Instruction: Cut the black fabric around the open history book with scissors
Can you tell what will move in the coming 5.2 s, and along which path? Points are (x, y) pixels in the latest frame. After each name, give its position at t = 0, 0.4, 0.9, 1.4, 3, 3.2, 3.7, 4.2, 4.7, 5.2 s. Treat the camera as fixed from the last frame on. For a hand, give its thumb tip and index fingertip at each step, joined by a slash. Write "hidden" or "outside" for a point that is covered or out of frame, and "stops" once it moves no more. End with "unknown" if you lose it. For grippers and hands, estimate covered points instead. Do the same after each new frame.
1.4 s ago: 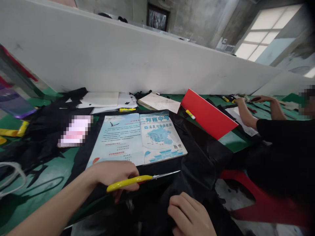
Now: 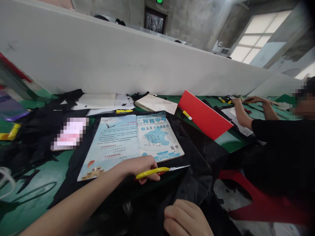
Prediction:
yellow and red handled scissors: (165, 170) (166, 172) (167, 172) (162, 166) (164, 153) (163, 165) (164, 171) (174, 164) (178, 164) (180, 163)
large black fabric sheet: (188, 177) (188, 166) (188, 166) (188, 166) (190, 165) (189, 164) (190, 164) (191, 164) stops
left hand: (160, 181)/(154, 181) (158, 182)/(153, 183) (160, 183)/(156, 182) (157, 180)/(155, 177) (155, 167)/(164, 155) (160, 174)/(160, 181) (158, 182)/(154, 188) (177, 170)/(168, 176) unknown
right hand: (173, 214)/(168, 228) (185, 186)/(179, 175) (191, 175)/(195, 159) (194, 172)/(198, 157) (197, 194)/(186, 189) (200, 188)/(197, 194) (198, 186)/(195, 192) (197, 188)/(193, 195) stops

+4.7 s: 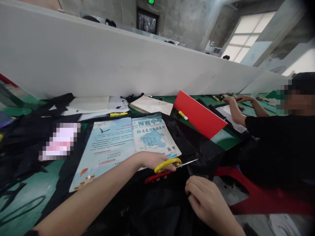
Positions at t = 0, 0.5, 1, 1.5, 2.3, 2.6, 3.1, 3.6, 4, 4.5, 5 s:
yellow and red handled scissors: (174, 167) (177, 166) (174, 168) (172, 172) (149, 156) (162, 155) (183, 152) (191, 147) (207, 156) hidden hidden
right hand: (193, 191)/(188, 197) (194, 191)/(189, 199) (212, 166)/(208, 156) (206, 166)/(196, 158) (206, 161)/(199, 154) (177, 175)/(174, 160) (178, 165)/(178, 151) (184, 157)/(186, 143) (202, 160)/(200, 152) unknown

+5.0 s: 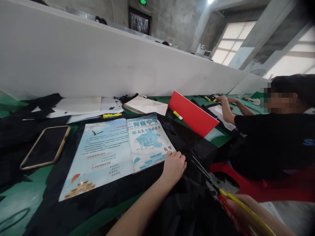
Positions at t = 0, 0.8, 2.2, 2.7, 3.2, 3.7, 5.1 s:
yellow and red handled scissors: hidden (206, 174) hidden (200, 166) (202, 166) (196, 170) (191, 151)
large black fabric sheet: (190, 168) (189, 165) (189, 165) (189, 164) (189, 165) (184, 161) (190, 160)
left hand: (186, 162)/(184, 161) (186, 162)/(184, 164) (186, 162)/(184, 164) (186, 162)/(184, 164) (184, 161)/(183, 161) (210, 184)/(204, 174) (188, 166)/(184, 161)

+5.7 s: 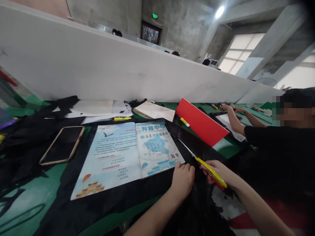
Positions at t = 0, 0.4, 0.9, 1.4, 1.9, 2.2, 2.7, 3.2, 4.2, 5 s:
yellow and red handled scissors: (198, 160) (199, 162) (199, 163) (199, 166) (203, 162) (204, 162) (202, 163) (200, 163) (198, 162) (195, 152)
large black fabric sheet: (197, 170) (194, 170) (191, 167) (189, 165) (190, 164) (191, 164) (191, 166) (191, 169) (191, 168) (192, 164)
left hand: (193, 171)/(193, 173) (185, 156)/(185, 156) (177, 131)/(178, 132) (184, 112)/(185, 112) (174, 120)/(176, 116) (187, 142)/(185, 144) (191, 155)/(187, 156) (195, 159)/(188, 159) (188, 156)/(186, 159) (192, 163)/(189, 163)
right hand: (201, 166)/(202, 171) (201, 171)/(201, 174) (201, 171)/(201, 175) (204, 174)/(204, 178) (206, 166)/(202, 172) (207, 165)/(202, 174) (205, 166)/(201, 174) (203, 166)/(200, 174) (203, 166)/(200, 168) (196, 152)/(195, 162)

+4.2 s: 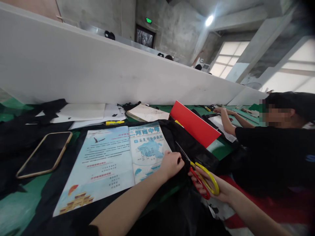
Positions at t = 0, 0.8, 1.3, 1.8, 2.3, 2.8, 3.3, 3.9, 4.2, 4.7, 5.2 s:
yellow and red handled scissors: (192, 165) (189, 155) (192, 158) (216, 157) (212, 163) (215, 166) (208, 169) (216, 193) (220, 206) (203, 182) (198, 170)
large black fabric sheet: (186, 171) (187, 167) (184, 166) (188, 157) (189, 170) (188, 168) (186, 168) (188, 167) (186, 164) (186, 167) (184, 166)
left hand: (182, 160)/(180, 162) (186, 167)/(183, 166) (180, 157)/(177, 162) (207, 189)/(205, 184) (215, 202)/(215, 201) (182, 158)/(184, 152) (177, 159)/(177, 154) (183, 154)/(182, 153) (190, 152)/(188, 151) (193, 149)/(191, 148) (193, 148)/(192, 149)
right hand: (197, 169)/(194, 172) (189, 155)/(189, 165) (191, 161)/(192, 167) (209, 160)/(209, 155) (208, 164)/(208, 161) (211, 169)/(207, 166) (206, 171)/(202, 166) unknown

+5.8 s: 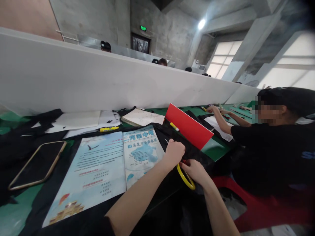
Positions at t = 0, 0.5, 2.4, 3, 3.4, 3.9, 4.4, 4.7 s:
yellow and red handled scissors: (181, 162) (182, 165) hidden (178, 152) (177, 151) (175, 150) (173, 146) (173, 145)
large black fabric sheet: (175, 174) (177, 177) (179, 174) (177, 165) stops
left hand: (185, 150)/(183, 153) (182, 150)/(183, 153) (183, 147)/(183, 149) (172, 152)/(167, 149) (171, 151)/(167, 149) (169, 153)/(166, 148) (169, 155)/(171, 152) (169, 155)/(171, 153)

